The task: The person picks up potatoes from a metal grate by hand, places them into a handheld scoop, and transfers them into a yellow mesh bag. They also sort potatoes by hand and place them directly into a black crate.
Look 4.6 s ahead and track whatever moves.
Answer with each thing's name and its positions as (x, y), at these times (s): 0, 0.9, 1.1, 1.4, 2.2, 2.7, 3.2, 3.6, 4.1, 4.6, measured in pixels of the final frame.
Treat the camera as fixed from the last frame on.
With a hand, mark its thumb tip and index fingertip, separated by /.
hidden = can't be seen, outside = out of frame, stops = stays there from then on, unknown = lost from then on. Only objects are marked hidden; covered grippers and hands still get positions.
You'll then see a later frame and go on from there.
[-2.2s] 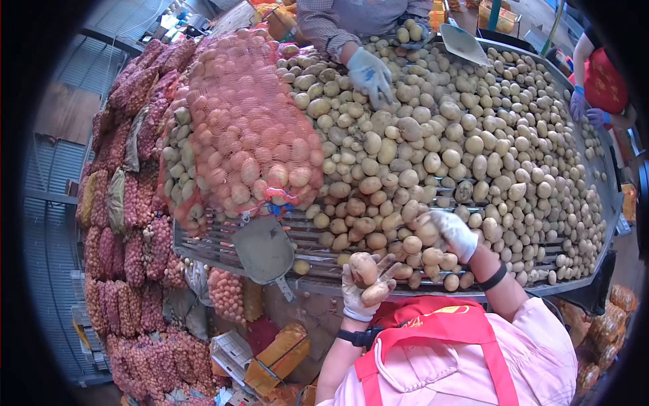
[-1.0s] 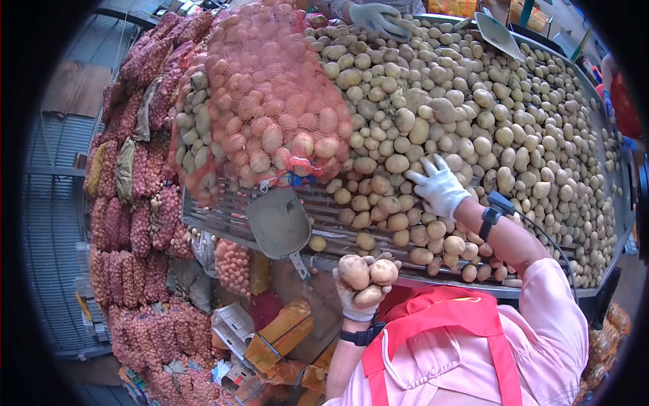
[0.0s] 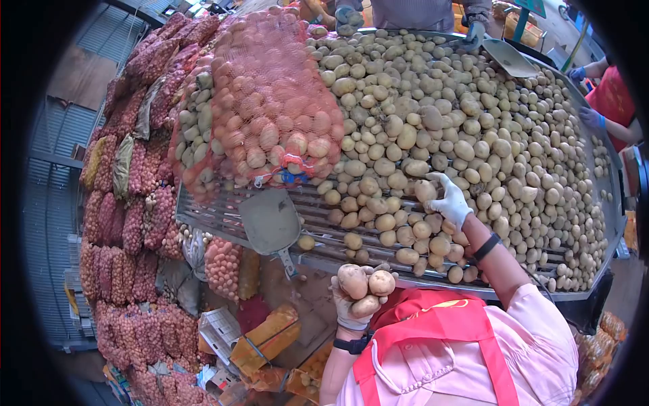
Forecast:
handful of large potatoes: (365, 287) (373, 285) (368, 284) (366, 284) (371, 284) (365, 277) (342, 294) (334, 321) (312, 349) (289, 401)
single potato: hidden hidden hidden hidden hidden hidden hidden (405, 232) (407, 238) (288, 369)
left hand: (329, 279)/(369, 269) (341, 278)/(379, 253) (331, 283)/(370, 258) (326, 284)/(365, 260) (346, 272)/(372, 257) (370, 304)/(356, 291) (315, 295)/(336, 284) (317, 320)/(329, 314) (291, 348)/(315, 329) outside/(278, 391)
right hand: (427, 206)/(429, 179) (399, 252)/(388, 242) (436, 186)/(435, 178) (440, 183)/(436, 177) (383, 278)/(374, 262) (437, 232)/(436, 217) (434, 212)/(430, 212) (405, 237)/(411, 233) (423, 223)/(404, 233) (287, 372)/(291, 368)

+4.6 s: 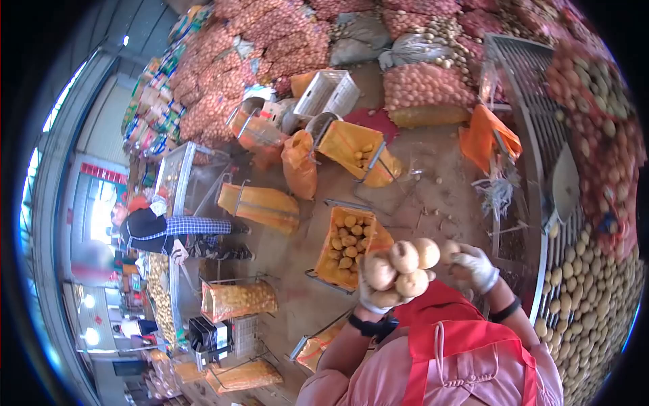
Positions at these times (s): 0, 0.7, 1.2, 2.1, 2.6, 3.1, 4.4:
handful of large potatoes: (400, 268) (323, 148) hidden hidden hidden hidden hidden
single potato: (450, 253) (435, 241) (406, 224) hidden hidden hidden hidden
handful of potatoes: hidden hidden hidden (547, 358) (550, 364) (561, 350) (533, 404)
left hand: (373, 249)/(409, 247) (301, 141)/(321, 141) (408, 205)/(419, 214) (477, 237)/(489, 253) (523, 299)/(524, 307) (556, 316)/(553, 313) (550, 393)/(545, 391)
right hand: (452, 256)/(444, 252) (434, 220)/(429, 222) (426, 214)/(427, 209) (542, 355)/(550, 355) (560, 366)/(558, 357) (560, 351)/(561, 348) outside/(543, 400)

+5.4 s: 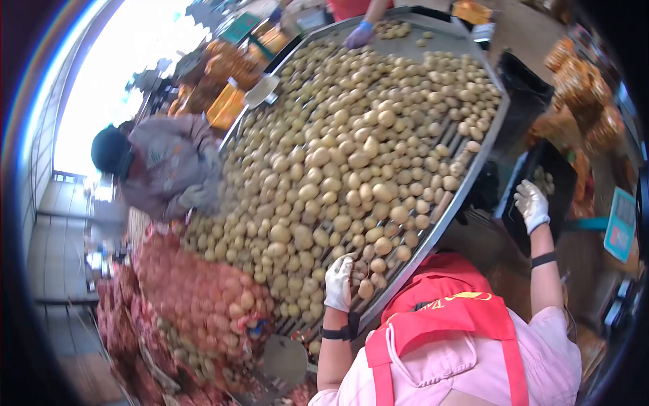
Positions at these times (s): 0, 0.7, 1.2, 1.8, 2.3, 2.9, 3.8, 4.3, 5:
handful of potatoes: hidden (381, 245) (361, 293) (397, 242) (543, 198) hidden hidden hidden hidden
handful of potatoes: hidden hidden hidden hidden hidden (396, 214) (357, 272) (355, 259) (371, 258)
left hand: (348, 258)/(357, 255) (355, 303)/(352, 304) stops
right hand: (524, 184)/(521, 180) (379, 246)/(374, 239) (365, 296)/(354, 290) (401, 217)/(376, 240) (557, 188)/(546, 188) (395, 222)/(393, 204) (369, 279)/(354, 271) (354, 270)/(350, 260) (368, 229)/(353, 254)

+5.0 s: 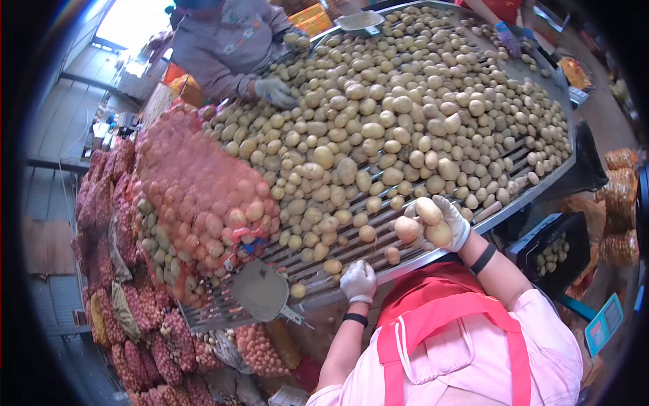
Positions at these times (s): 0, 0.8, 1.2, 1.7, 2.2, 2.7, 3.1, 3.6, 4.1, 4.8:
handful of potatoes: (425, 223) (561, 271) hidden hidden hidden hidden hidden hidden hidden hidden
handful of potatoes: hidden hidden hidden (403, 223) (380, 225) (419, 234) (432, 236) (558, 268) hidden hidden
handful of potatoes: hidden hidden hidden hidden hidden hidden hidden hidden (431, 236) (428, 259)
left hand: (368, 265)/(364, 266) (367, 265)/(363, 266) (368, 264)/(364, 266) (369, 263)/(365, 266) (362, 261)/(361, 261) (349, 225)/(336, 218) (354, 227)/(346, 214) (350, 214)/(348, 207) (388, 235)/(382, 217) (324, 219)/(311, 206)
right hand: (437, 193)/(407, 210) (570, 266)/(566, 265) (480, 211)/(477, 206) (395, 222)/(394, 220) (373, 227)/(370, 222) (418, 216)/(402, 217) (451, 215)/(426, 221) (569, 257)/(564, 257) (434, 217)/(419, 222) (420, 248)/(413, 248)

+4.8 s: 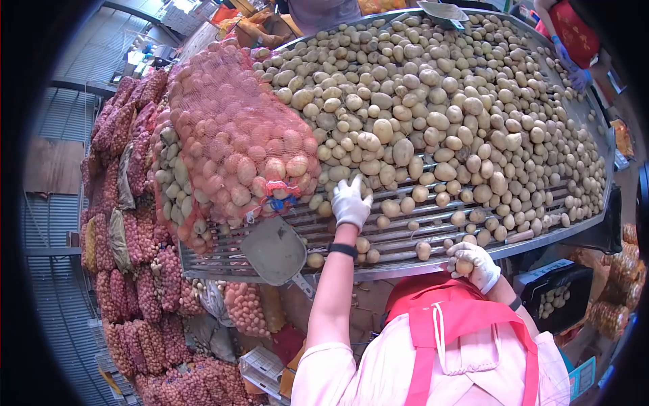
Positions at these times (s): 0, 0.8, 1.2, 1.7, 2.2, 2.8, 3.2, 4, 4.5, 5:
handful of potatoes: (463, 266) (469, 251) (468, 259) (463, 260) (553, 295) hidden hidden hidden hidden hidden
handful of potatoes: hidden hidden hidden hidden hidden hidden hidden (481, 238) (467, 256) (462, 247)
left hand: (367, 194)/(357, 177) (441, 243)/(437, 225) (375, 246)/(361, 235) (447, 264)/(451, 221) (492, 263)/(501, 226) (474, 244)/(476, 224) (336, 206)/(332, 198) (357, 182)/(347, 167) (409, 233)/(403, 211) (422, 244)/(415, 229)
right hand: (460, 252)/(452, 251) (482, 234)/(461, 231) (486, 238)/(460, 240) (484, 247)/(453, 237) (546, 303)/(551, 299) (552, 316)/(546, 312) (543, 249)/(536, 242) (488, 217)/(479, 222) (470, 239)/(453, 223) (474, 229)/(452, 232)

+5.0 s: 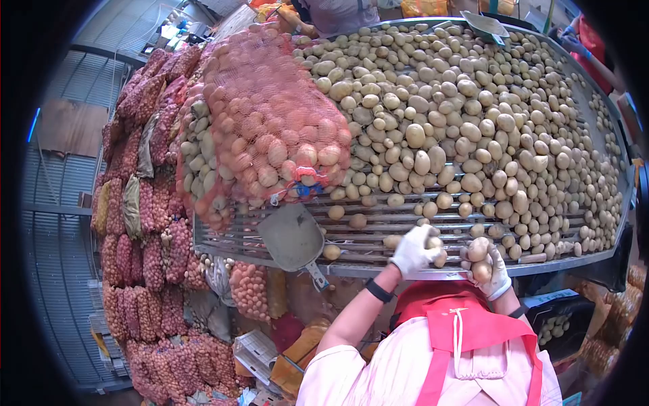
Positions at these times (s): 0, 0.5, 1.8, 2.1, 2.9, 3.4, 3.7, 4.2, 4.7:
handful of potatoes: (479, 259) (481, 267) (548, 311) (554, 360) (565, 381) (570, 365) (571, 365) (587, 360) (572, 290)
pair of potatoes: hidden hidden (516, 258) (548, 296) hidden hidden hidden hidden hidden
left hand: (441, 251)/(435, 235) (352, 254)/(341, 248) (522, 248)/(525, 243) (558, 291)/(555, 286) (577, 315)/(575, 306) (561, 296)/(556, 291) (560, 293)/(554, 290) (562, 287)/(555, 285) (580, 280)/(579, 272)
right hand: (492, 243)/(471, 243) (476, 272)/(476, 253) (563, 320)/(556, 301) (558, 373)/(564, 356) (563, 397)/(572, 378) (571, 379)/(575, 364) (572, 377)/(576, 365) (589, 371)/(598, 351) (583, 278)/(569, 276)

